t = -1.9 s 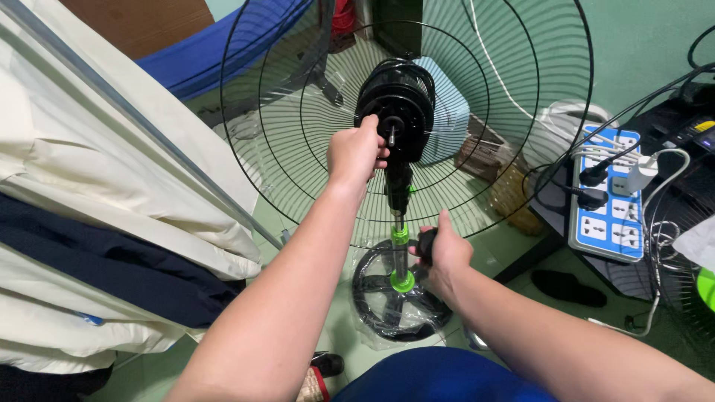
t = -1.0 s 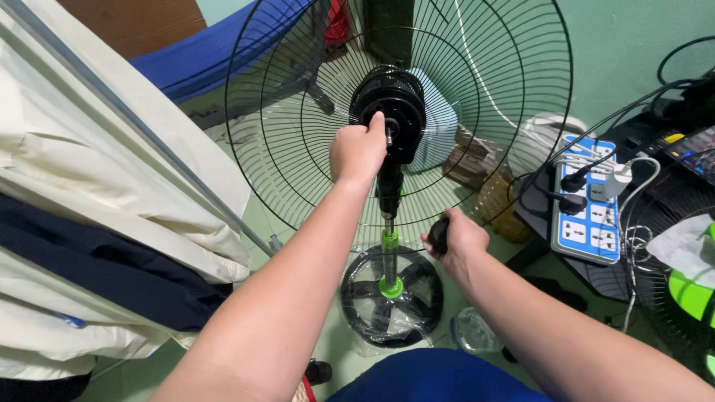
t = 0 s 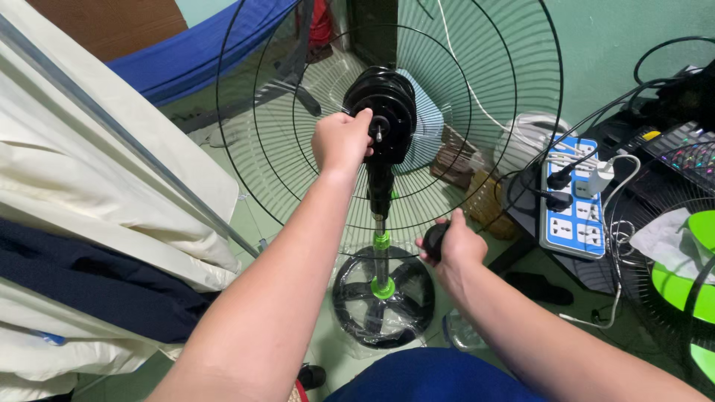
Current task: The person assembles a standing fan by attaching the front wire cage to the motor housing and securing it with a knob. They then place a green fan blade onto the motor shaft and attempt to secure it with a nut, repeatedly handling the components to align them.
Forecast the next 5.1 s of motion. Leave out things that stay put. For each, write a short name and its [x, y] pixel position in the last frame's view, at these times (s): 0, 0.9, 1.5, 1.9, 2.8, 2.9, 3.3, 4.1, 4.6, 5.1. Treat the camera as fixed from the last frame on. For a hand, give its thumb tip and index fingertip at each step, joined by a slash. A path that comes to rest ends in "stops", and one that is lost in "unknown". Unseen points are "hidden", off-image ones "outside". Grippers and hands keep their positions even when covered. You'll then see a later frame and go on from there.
black rear wire fan cage: [388, 106] [389, 104] [390, 105] [392, 106] [402, 106] [400, 107] [398, 114] [397, 107] stops
round black blade cap knob: [435, 241] [442, 231] [444, 234] [439, 233] [514, 176] [493, 168] [410, 144] [400, 150] stops
left hand: [368, 111]/[366, 134] [376, 102]/[365, 120] [375, 105]/[366, 123] [387, 105]/[371, 121] [384, 104]/[369, 117] [385, 103]/[369, 116] [390, 111]/[369, 115] [348, 75]/[340, 85] [366, 119]/[368, 141] [371, 109]/[366, 120]
right hand: [460, 208]/[440, 225] [460, 199]/[445, 214] [458, 201]/[453, 210] [461, 203]/[444, 216] [496, 148]/[522, 134] [473, 145]/[486, 135] [416, 100]/[404, 127] [408, 106]/[383, 136] [410, 115]/[384, 138] [406, 114]/[384, 142]

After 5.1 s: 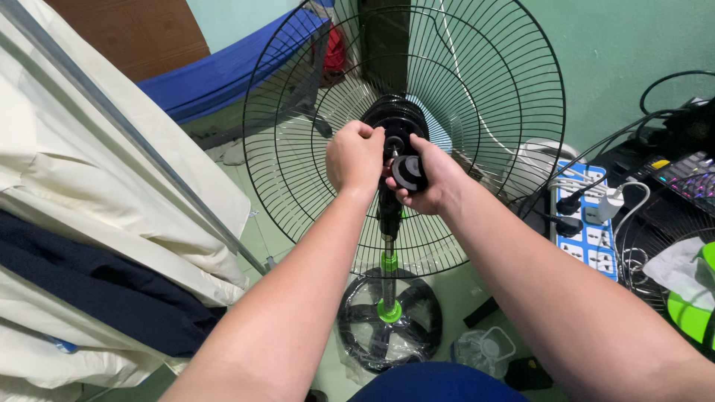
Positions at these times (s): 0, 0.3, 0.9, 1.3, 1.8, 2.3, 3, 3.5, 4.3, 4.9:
round black blade cap knob: [409, 173] [427, 177] [479, 168] [516, 162] [492, 189] [505, 182] [457, 158] [410, 171] [415, 178] [411, 178]
left hand: [379, 130]/[374, 140] [379, 138]/[378, 137] [379, 141]/[379, 133] [381, 142]/[382, 135] [381, 133]/[386, 132] [382, 135]/[385, 133] [391, 131]/[388, 134] [387, 126]/[377, 130] [398, 140]/[390, 102] [394, 143]/[389, 102]
right hand: [413, 135]/[391, 162] [425, 138]/[424, 159] [477, 156]/[517, 137] [499, 147]/[534, 141] [498, 165]/[507, 168] [516, 150]/[518, 155] [440, 142]/[461, 143] [417, 127]/[406, 157] [436, 131]/[401, 158] [427, 124]/[402, 156]

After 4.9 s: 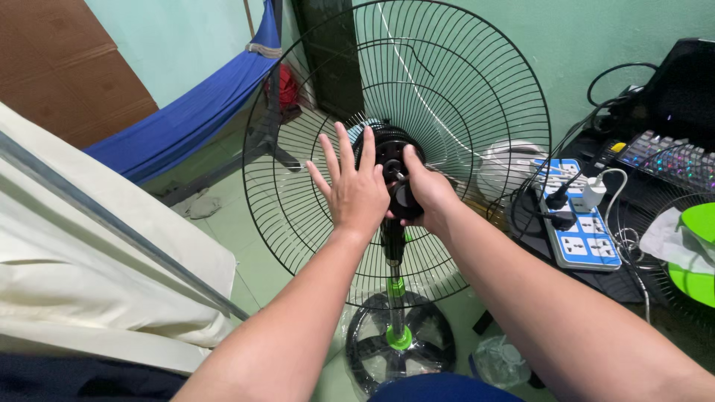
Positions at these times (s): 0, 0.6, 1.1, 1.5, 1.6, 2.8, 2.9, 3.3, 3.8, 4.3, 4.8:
round black blade cap knob: [404, 200] [406, 197] [418, 236] [407, 213] [407, 212] [401, 195] [401, 195] [406, 195] [405, 202] [427, 207] [446, 181]
left hand: [381, 169]/[368, 129] [381, 168]/[370, 128] [377, 168]/[369, 129] [361, 166]/[347, 135] [354, 160]/[337, 130] [302, 44]/[293, 44] [314, 54]/[291, 37] [384, 177]/[383, 137] [385, 190]/[387, 130] [403, 200]/[398, 134] [398, 190]/[394, 127]
right hand: [410, 145]/[391, 180] [410, 145]/[389, 182] [412, 183]/[400, 230] [423, 163]/[388, 204] [423, 162]/[388, 203] [411, 147]/[383, 186] [411, 147]/[384, 186] [412, 146]/[390, 176] [410, 148]/[385, 185] [420, 150]/[404, 195] [457, 146]/[433, 162]

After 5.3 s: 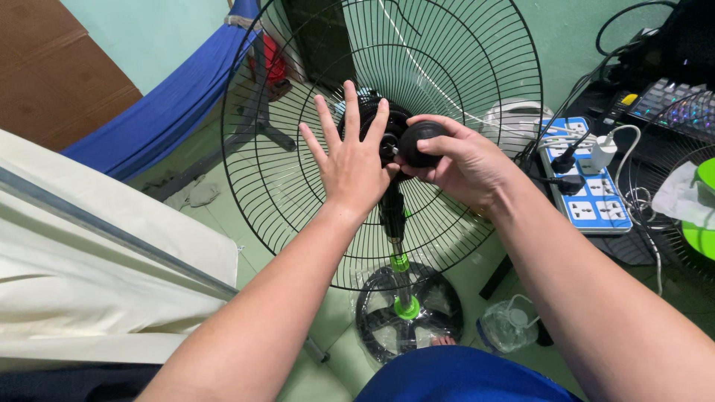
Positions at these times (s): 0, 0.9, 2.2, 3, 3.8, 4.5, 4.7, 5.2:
black rear wire fan cage: [382, 134] [380, 134] [387, 119] [525, 174] stops
round black blade cap knob: [422, 144] [412, 151] [485, 150] [436, 168] [412, 169] [574, 165] [600, 173] [676, 188]
left hand: [391, 170]/[384, 102] [388, 171]/[383, 102] [395, 167]/[380, 94] [391, 177]/[354, 128] [403, 198]/[367, 151] [572, 181]/[533, 146] [594, 187]/[556, 159] [667, 193]/[630, 177]
right hand: [420, 146]/[409, 124] [430, 141]/[422, 127] [494, 145]/[480, 154] [440, 158]/[432, 168] [422, 159]/[419, 167] [567, 160]/[552, 163] [601, 171]/[584, 176] [680, 233]/[705, 204]

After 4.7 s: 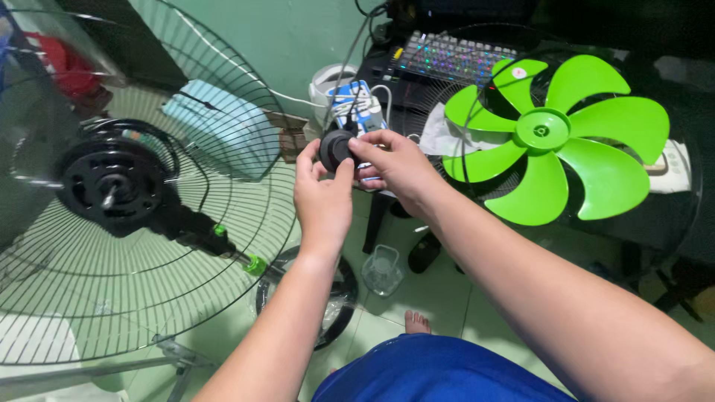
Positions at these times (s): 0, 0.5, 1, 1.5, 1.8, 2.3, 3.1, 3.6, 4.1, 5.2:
round black blade cap knob: [338, 151] [438, 134] [460, 140] [469, 92] [465, 89] [432, 52] [510, 52] stops
green fan blade: [543, 132] [543, 132] [542, 126] [561, 98] [555, 110] [515, 105] [497, 127] [506, 136] [511, 129] [530, 90]
thin black plastic rim ring: [581, 156] [601, 138] [679, 139] outside outside outside outside outside outside outside
front wire fan grille: [497, 134] [497, 134] [497, 134] [514, 124] [507, 120] [531, 122] [513, 128] [510, 134] [516, 130] [530, 127]
left hand: [349, 162]/[320, 140] [438, 139]/[415, 129] [496, 183]/[496, 137] [490, 125]/[490, 115] [483, 126]/[487, 116] [443, 99]/[450, 94] [433, 125]/[441, 117] [548, 226]/[549, 176] [537, 211]/[537, 188] [549, 147]/[551, 139]
right hand: [359, 142]/[357, 146] [462, 168]/[476, 137] [543, 143]/[545, 124] [653, 91]/[645, 76] [613, 105]/[613, 93] [609, 138]/[625, 126] [607, 123]/[616, 108] [592, 125]/[602, 112] [600, 126]/[599, 116] [558, 128]/[557, 125]

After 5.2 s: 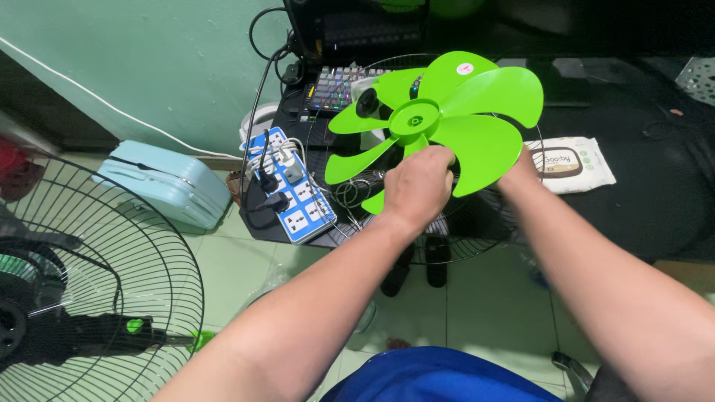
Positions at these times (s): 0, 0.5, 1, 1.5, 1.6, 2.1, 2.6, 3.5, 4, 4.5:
green fan blade: [416, 121] [426, 113] [433, 115] [436, 122] [434, 122] [429, 132] [422, 144] [446, 137] stops
front wire fan grille: [425, 156] [432, 150] [435, 148] [436, 149] [433, 149] [429, 157] [429, 158] [438, 136] stops
black plastic locking nut: hidden hidden hidden hidden hidden hidden [560, 171] [218, 212] outside [11, 305]
left hand: [446, 173]/[447, 164] [457, 159]/[460, 158] [467, 164]/[468, 164] [468, 177]/[471, 176] [465, 180]/[469, 178] [456, 190]/[462, 186] [440, 208]/[450, 202] [182, 193]/[208, 185] outside outside
right hand: [471, 142]/[473, 137] [453, 152]/[461, 129] [458, 160]/[464, 133] [458, 170]/[458, 150] [457, 174]/[457, 155] [516, 164]/[505, 160] [589, 160]/[564, 155] [213, 151]/[209, 185] outside outside/[5, 283]

